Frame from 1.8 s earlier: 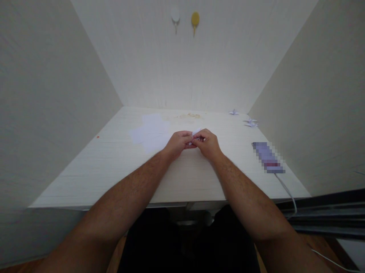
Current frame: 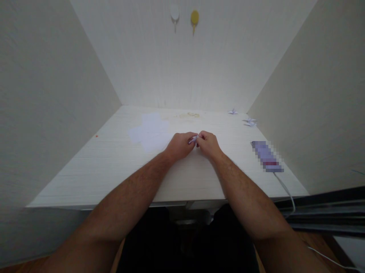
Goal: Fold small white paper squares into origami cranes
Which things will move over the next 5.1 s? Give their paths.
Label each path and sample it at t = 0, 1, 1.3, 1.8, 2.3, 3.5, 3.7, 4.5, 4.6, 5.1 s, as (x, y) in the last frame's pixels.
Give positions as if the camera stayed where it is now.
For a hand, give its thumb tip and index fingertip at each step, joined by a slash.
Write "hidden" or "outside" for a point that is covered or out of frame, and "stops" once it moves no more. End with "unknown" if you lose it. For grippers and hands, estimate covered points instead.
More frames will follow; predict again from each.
left hand: (194, 142)/(198, 138) (192, 137)/(195, 136) (191, 136)/(194, 134) (187, 136)/(189, 133) (193, 137)/(197, 130) (195, 134)/(195, 128) (194, 134)/(194, 129) (196, 137)/(198, 129) (198, 138)/(198, 130) (193, 138)/(198, 132)
right hand: (198, 139)/(199, 143) (198, 135)/(200, 138) (198, 134)/(200, 136) (199, 136)/(196, 133) (197, 135)/(196, 134) (200, 135)/(199, 131) (200, 133)/(200, 131) (205, 132)/(199, 129) (205, 132)/(199, 129) (199, 138)/(199, 133)

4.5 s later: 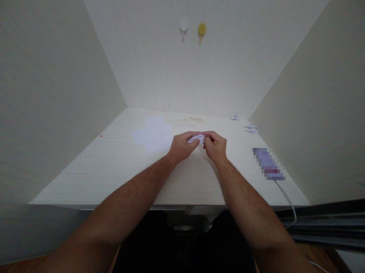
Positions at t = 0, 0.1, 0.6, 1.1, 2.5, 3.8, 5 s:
left hand: (199, 141)/(200, 134) (200, 143)/(201, 134) (195, 142)/(200, 137) (195, 144)/(195, 141) (193, 146)/(192, 145) (192, 136)/(193, 133) (195, 139)/(196, 131)
right hand: (207, 137)/(201, 134) (207, 137)/(202, 134) (201, 142)/(202, 137) (196, 146)/(196, 146) (194, 146)/(196, 148) (198, 141)/(200, 141) (198, 137)/(200, 134)

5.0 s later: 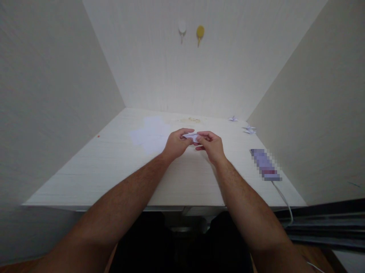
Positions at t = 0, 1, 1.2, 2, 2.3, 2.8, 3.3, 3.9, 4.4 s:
left hand: (193, 140)/(194, 131) (193, 135)/(190, 134) (194, 135)/(191, 135) (194, 138)/(192, 138) (192, 138)/(191, 137) (195, 139)/(195, 136) (190, 136)/(191, 134) (195, 144)/(199, 136) (197, 143)/(199, 140)
right hand: (196, 137)/(198, 134) (194, 141)/(195, 135) (196, 139)/(195, 137) (196, 139)/(197, 140) (193, 144)/(195, 141) (195, 142)/(198, 143) (196, 142)/(199, 142) (199, 140)/(202, 135) (197, 140)/(200, 139)

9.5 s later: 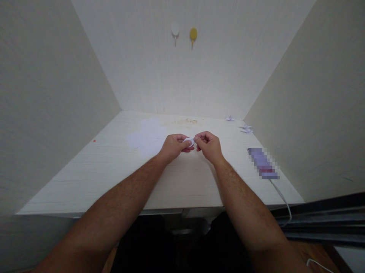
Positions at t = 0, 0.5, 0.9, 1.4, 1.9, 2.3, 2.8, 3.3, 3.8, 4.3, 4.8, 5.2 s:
left hand: (195, 142)/(191, 142) (196, 143)/(192, 140) (197, 143)/(192, 144) (195, 145)/(191, 146) (196, 147)/(193, 148) (196, 149)/(194, 150) (198, 146)/(193, 149) (192, 141)/(190, 143) (191, 144)/(190, 140) (191, 145)/(191, 141) (192, 147)/(192, 142) (190, 148)/(193, 141)
right hand: (194, 137)/(196, 139) (191, 142)/(195, 140) (192, 141)/(195, 142) (201, 133)/(201, 135) (193, 139)/(196, 143) (191, 143)/(196, 145) (191, 141)/(195, 144) (194, 139)/(195, 142) (191, 143)/(192, 142) (192, 144)/(193, 144) stops

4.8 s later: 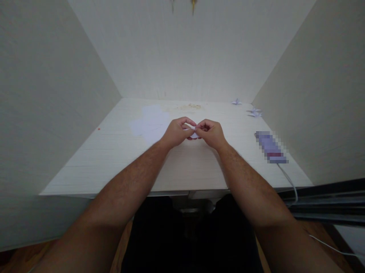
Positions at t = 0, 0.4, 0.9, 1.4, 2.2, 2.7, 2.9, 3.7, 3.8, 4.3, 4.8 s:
left hand: (196, 132)/(195, 127) (194, 133)/(196, 126) (192, 135)/(197, 126) (194, 132)/(195, 126) (194, 129)/(194, 124) (195, 131)/(194, 123) (194, 131)/(192, 125) (193, 130)/(197, 114) (191, 127)/(193, 115) (196, 131)/(193, 129) (194, 131)/(192, 128)
right hand: (195, 129)/(197, 130) (196, 132)/(196, 132) (196, 132)/(196, 133) (196, 130)/(193, 132) (195, 131)/(194, 130) (195, 128)/(197, 131) (196, 130)/(197, 132) (199, 124)/(198, 123) (199, 125)/(197, 125) (195, 129)/(196, 129) (197, 130)/(195, 130)

